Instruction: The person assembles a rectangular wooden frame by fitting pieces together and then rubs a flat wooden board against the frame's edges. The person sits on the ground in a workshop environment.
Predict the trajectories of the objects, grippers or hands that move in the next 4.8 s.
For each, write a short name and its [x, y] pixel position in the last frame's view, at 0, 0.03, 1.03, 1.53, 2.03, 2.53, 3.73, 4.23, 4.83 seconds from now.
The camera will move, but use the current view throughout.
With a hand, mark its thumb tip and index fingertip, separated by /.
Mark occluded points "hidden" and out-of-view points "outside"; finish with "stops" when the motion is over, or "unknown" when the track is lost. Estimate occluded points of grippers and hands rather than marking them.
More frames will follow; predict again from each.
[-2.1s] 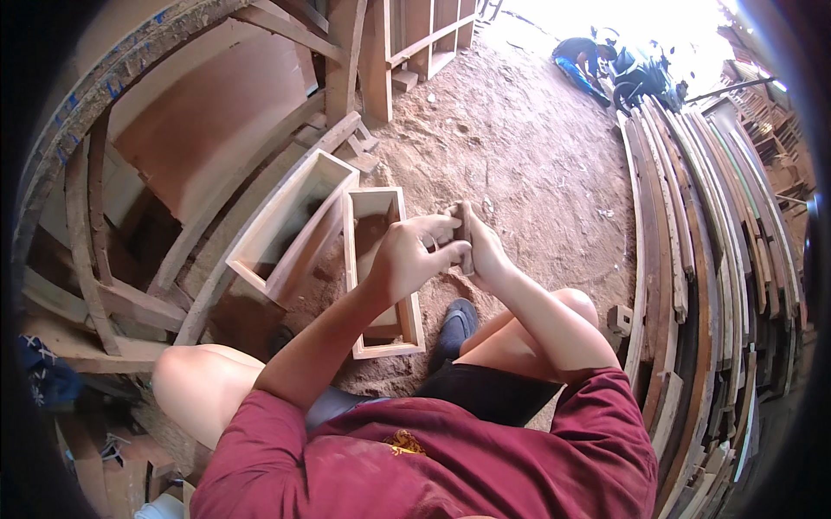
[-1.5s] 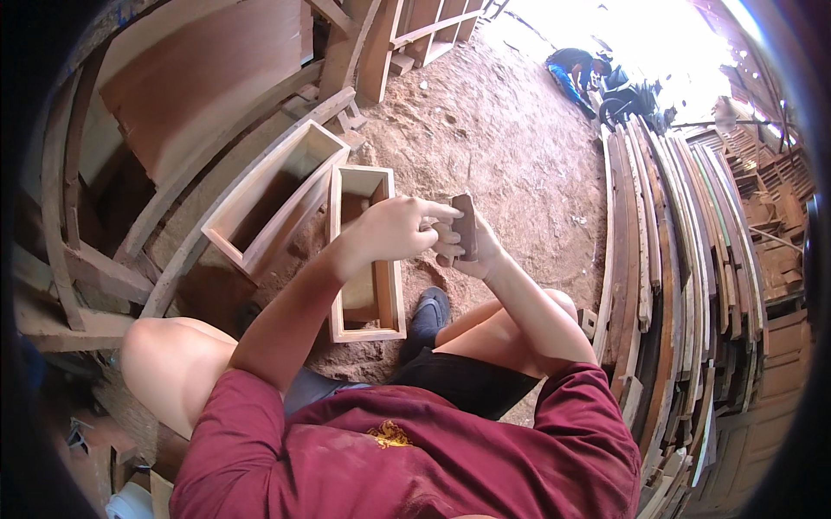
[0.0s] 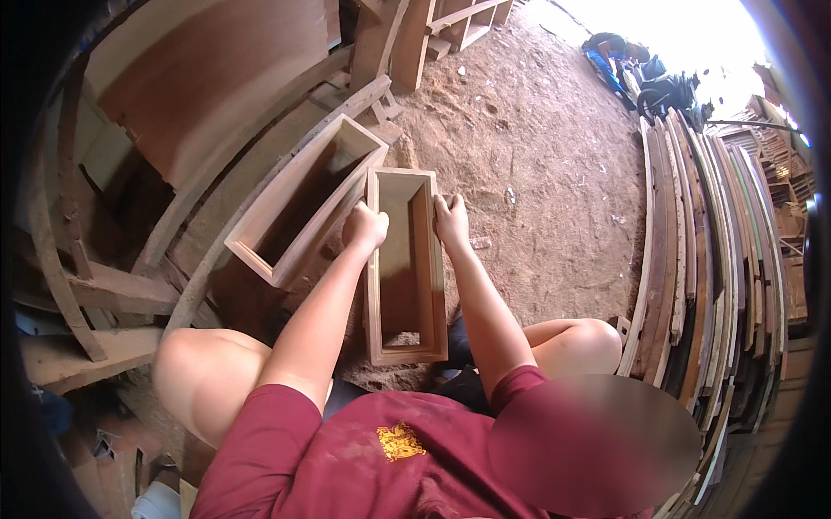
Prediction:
left hand: [379, 216]/[365, 212] [379, 216]/[365, 212] [379, 214]/[361, 199] stops

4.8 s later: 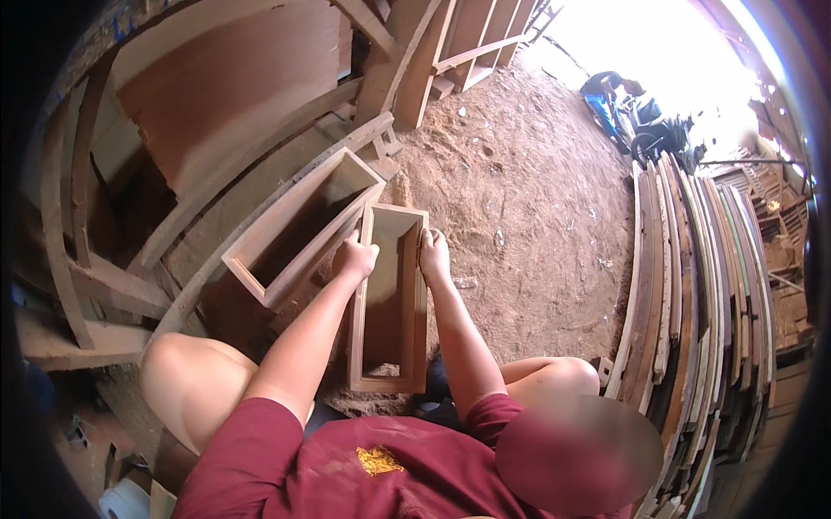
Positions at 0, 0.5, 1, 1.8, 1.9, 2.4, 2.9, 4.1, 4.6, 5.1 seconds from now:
small flat sanding block: [423, 250] [427, 252] [427, 253] [425, 226] [422, 237] [430, 247] [430, 237] [433, 232] [428, 237] [425, 233]
right hand: [426, 228]/[427, 231] [429, 227]/[427, 232] [429, 229]/[427, 235] [429, 208]/[425, 217] [427, 215]/[422, 223] [430, 224]/[427, 229] [431, 214]/[426, 222] stops

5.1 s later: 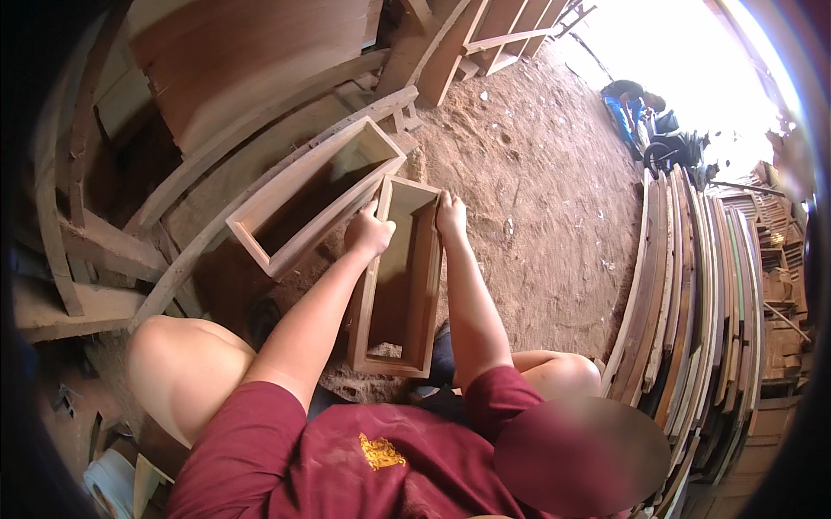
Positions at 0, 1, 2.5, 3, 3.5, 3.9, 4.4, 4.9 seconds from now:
small flat sanding block: [439, 213] [441, 209] [442, 203] [437, 207] [437, 216] [433, 212] [427, 208] [425, 201]

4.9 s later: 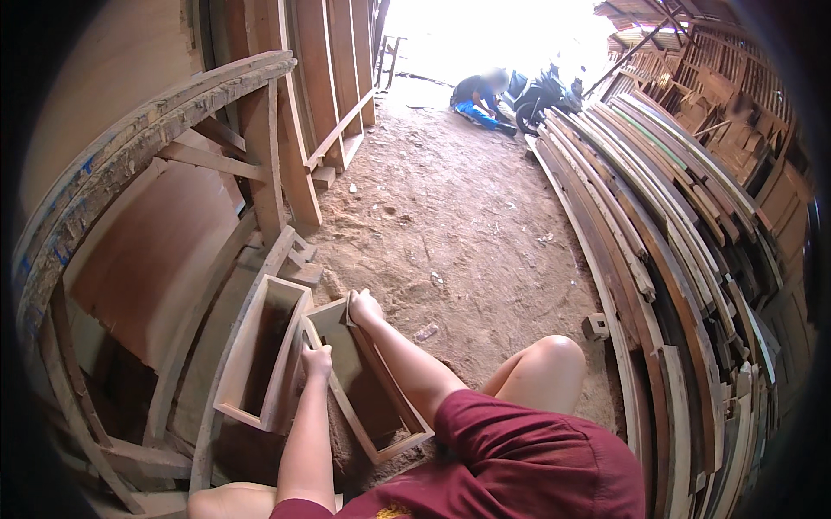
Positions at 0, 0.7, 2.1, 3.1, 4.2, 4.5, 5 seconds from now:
small flat sanding block: [349, 309] [369, 321] [363, 310] [356, 315] [347, 309] stops

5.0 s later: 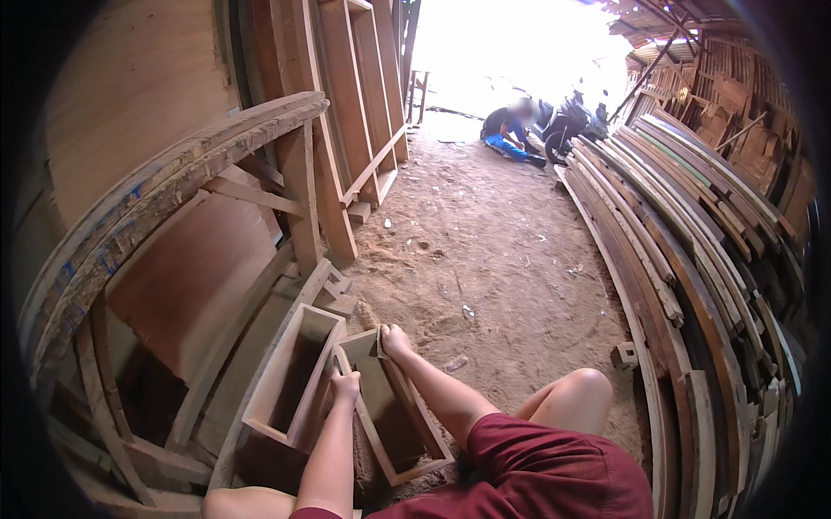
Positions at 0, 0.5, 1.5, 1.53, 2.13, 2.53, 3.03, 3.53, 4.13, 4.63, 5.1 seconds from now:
rectangular wooden box frame: [388, 406] [389, 405] [389, 410] [391, 411] [391, 408] [382, 413] [344, 380] [338, 401] [375, 414] [393, 407] [394, 405]
small flat sanding block: [380, 341] [383, 337] [382, 343] [381, 342] [387, 351] [376, 346] hidden hidden hidden [392, 353] [391, 346]
left hand: [355, 374]/[342, 363] [356, 375]/[344, 366] [356, 373]/[344, 367] [356, 373]/[345, 368] [357, 375]/[338, 368] [350, 374]/[342, 367] [320, 363]/[311, 353] [324, 369]/[318, 370] [345, 373]/[338, 362] [353, 374]/[341, 365] [358, 373]/[338, 363]
right hand: [384, 322]/[390, 330] [384, 321]/[389, 331] [384, 323]/[387, 334] [385, 322]/[388, 335] [385, 329]/[392, 340] [379, 324]/[386, 333] [357, 326]/[364, 328] [359, 343]/[361, 341] [373, 337]/[376, 345] [388, 333]/[391, 341] [386, 325]/[390, 332]

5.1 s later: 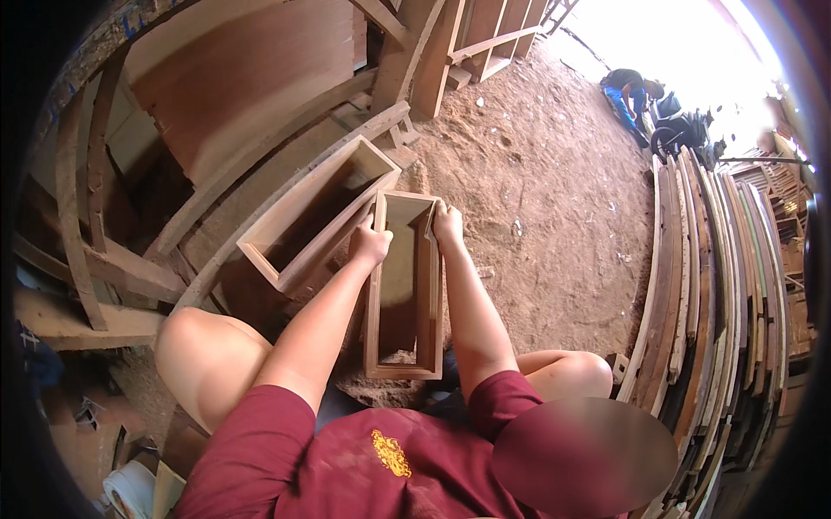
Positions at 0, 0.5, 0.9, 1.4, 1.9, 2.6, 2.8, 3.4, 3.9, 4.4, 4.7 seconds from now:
small flat sanding block: [432, 222] [434, 254] [434, 348] [435, 300] [437, 243] [440, 312] [438, 366] [435, 359] [438, 373] stops
right hand: [439, 199]/[438, 208] [439, 234]/[447, 232] [438, 327]/[452, 314] [439, 279]/[453, 270] [443, 221]/[448, 227] [443, 294]/[454, 279] [435, 350]/[450, 332] [438, 355]/[456, 330] [434, 359]/[450, 336] [431, 363]/[453, 336] [427, 367]/[451, 339]

